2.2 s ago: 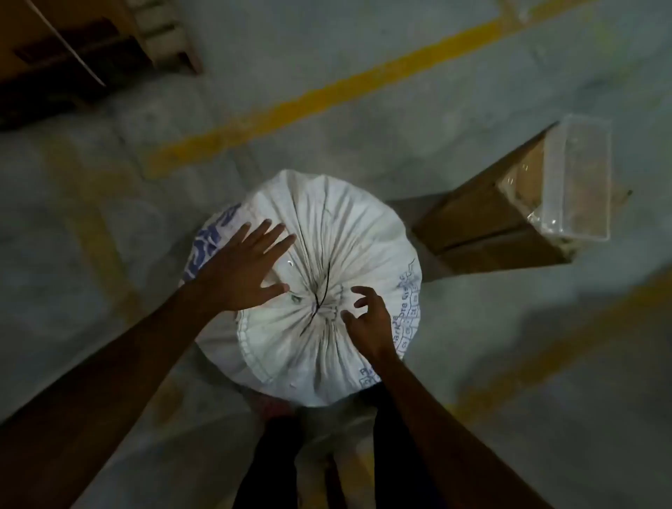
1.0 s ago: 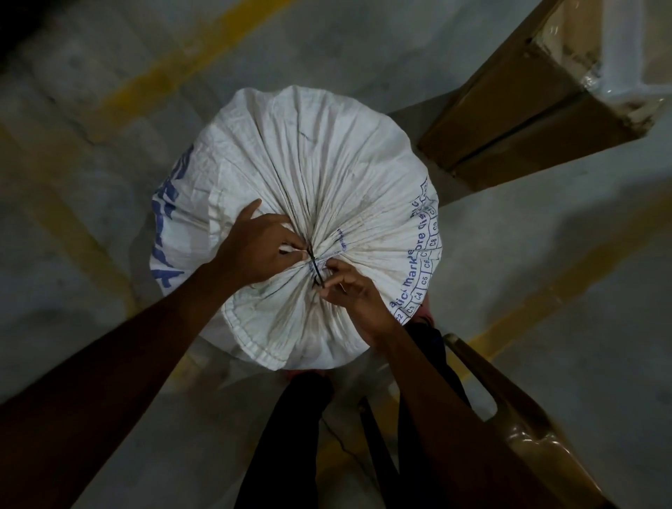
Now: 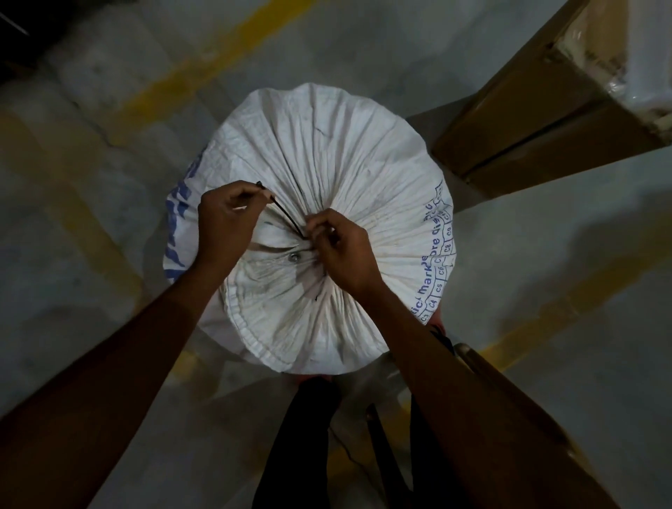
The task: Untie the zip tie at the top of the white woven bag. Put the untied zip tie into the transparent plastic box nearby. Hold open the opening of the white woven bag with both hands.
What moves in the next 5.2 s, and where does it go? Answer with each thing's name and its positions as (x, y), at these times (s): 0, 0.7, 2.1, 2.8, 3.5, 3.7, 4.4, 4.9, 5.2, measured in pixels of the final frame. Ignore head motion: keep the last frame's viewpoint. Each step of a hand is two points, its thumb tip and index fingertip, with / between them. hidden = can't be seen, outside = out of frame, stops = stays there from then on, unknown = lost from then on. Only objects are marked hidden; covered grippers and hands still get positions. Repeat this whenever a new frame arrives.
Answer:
black zip tie: (301, 234) (290, 193) outside hidden hidden outside stops
white woven bag: (310, 231) (310, 231) (310, 231) (310, 231) (310, 231) (310, 231) (310, 231) (310, 231) (333, 228)
left hand: (265, 193)/(269, 196) (232, 166)/(241, 166) outside (663, 35)/(657, 28) (592, 70)/(592, 4) (501, 93)/(487, 32) (214, 264)/(165, 230) (185, 318)/(134, 296) (183, 330)/(130, 307)
right hand: (325, 232)/(311, 231) (308, 197)/(299, 196) outside outside outside (623, 59)/outside (237, 227)/(218, 158) (204, 288)/(183, 269) (250, 275)/(187, 281)

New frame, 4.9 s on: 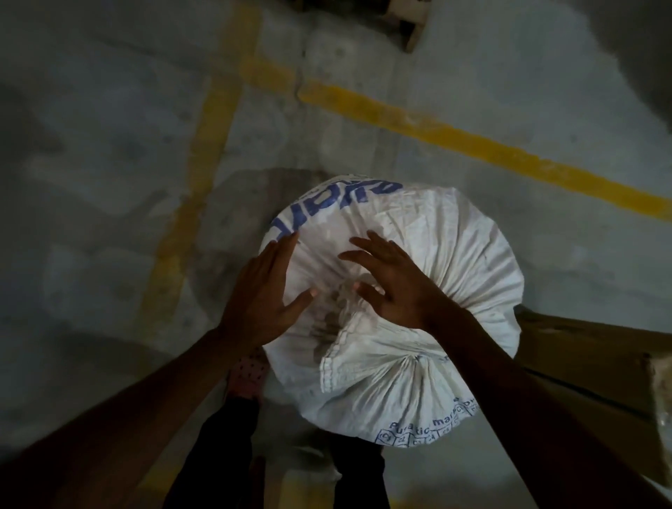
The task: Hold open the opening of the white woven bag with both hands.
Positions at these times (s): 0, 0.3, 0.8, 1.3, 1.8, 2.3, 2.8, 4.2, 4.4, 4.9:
white woven bag: (391, 310) (393, 306) (387, 308) (382, 308) (373, 304) (369, 300) (380, 303) (384, 304) (389, 306) (389, 306)
left hand: (316, 288)/(293, 235) (308, 295)/(284, 239) (328, 311)/(308, 252) (390, 324)/(372, 259) (420, 350)/(419, 290) (433, 371)/(435, 311) (396, 365)/(393, 304) (444, 411)/(427, 362) (438, 432)/(409, 383) (432, 367)/(413, 295)
right hand: (355, 285)/(345, 255) (380, 305)/(336, 264) (395, 317)/(418, 315) (513, 344)/(516, 383) (498, 384)/(486, 417) (501, 384)/(493, 408) (445, 345)/(424, 324) (483, 436)/(479, 398) (484, 450)/(473, 394) (495, 463)/(470, 413)

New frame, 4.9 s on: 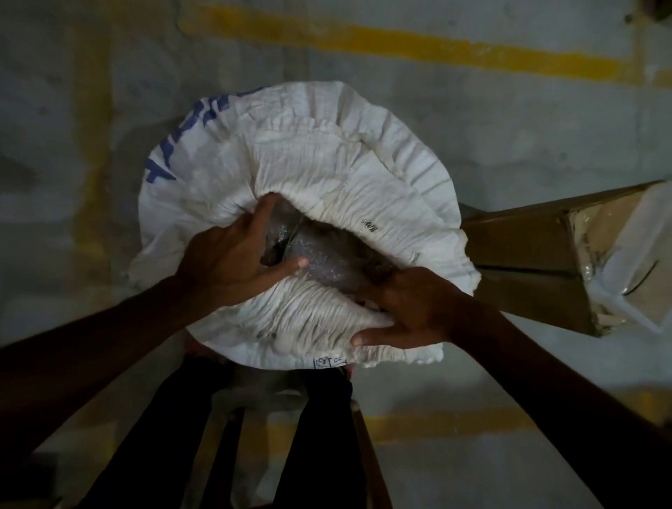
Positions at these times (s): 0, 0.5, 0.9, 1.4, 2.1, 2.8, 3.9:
white woven bag: (304, 229) (300, 237) (303, 235) (304, 222) (303, 213) (306, 202) (300, 214)
left hand: (301, 264)/(272, 193) (293, 343)/(284, 310) (277, 371)/(278, 325) (284, 220)/(266, 163) (285, 169)/(261, 145) outside/(288, 56) (263, 153)/(248, 166)
right hand: (360, 339)/(360, 303) (352, 364)/(364, 334) (341, 364)/(350, 328) (379, 227)/(377, 201) (368, 160)/(383, 164) (460, 23)/(383, 67) (416, 177)/(401, 186)

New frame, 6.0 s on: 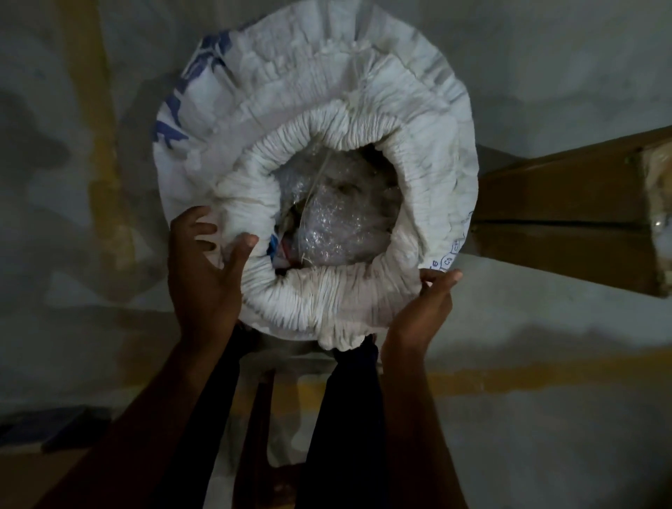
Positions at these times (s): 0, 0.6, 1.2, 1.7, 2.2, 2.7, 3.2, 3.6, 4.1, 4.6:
white woven bag: (317, 178) (316, 182) (316, 140) (324, 80) (322, 136) (311, 173) (311, 192) (315, 213) (312, 206) (313, 182)
left hand: (252, 233)/(208, 213) (303, 145)/(324, 155) outside outside (254, 59)/(250, 48) (268, 251)/(274, 238) (265, 318)/(280, 311) (285, 369)/(246, 362) (270, 328)/(248, 312) (285, 308)/(278, 286)
right hand: (455, 271)/(415, 267) (401, 135)/(348, 155) outside outside (456, 14)/outside (383, 230)/(394, 274) (357, 305)/(354, 305) (357, 345)/(376, 346) (365, 323)/(378, 330) (346, 300)/(352, 300)

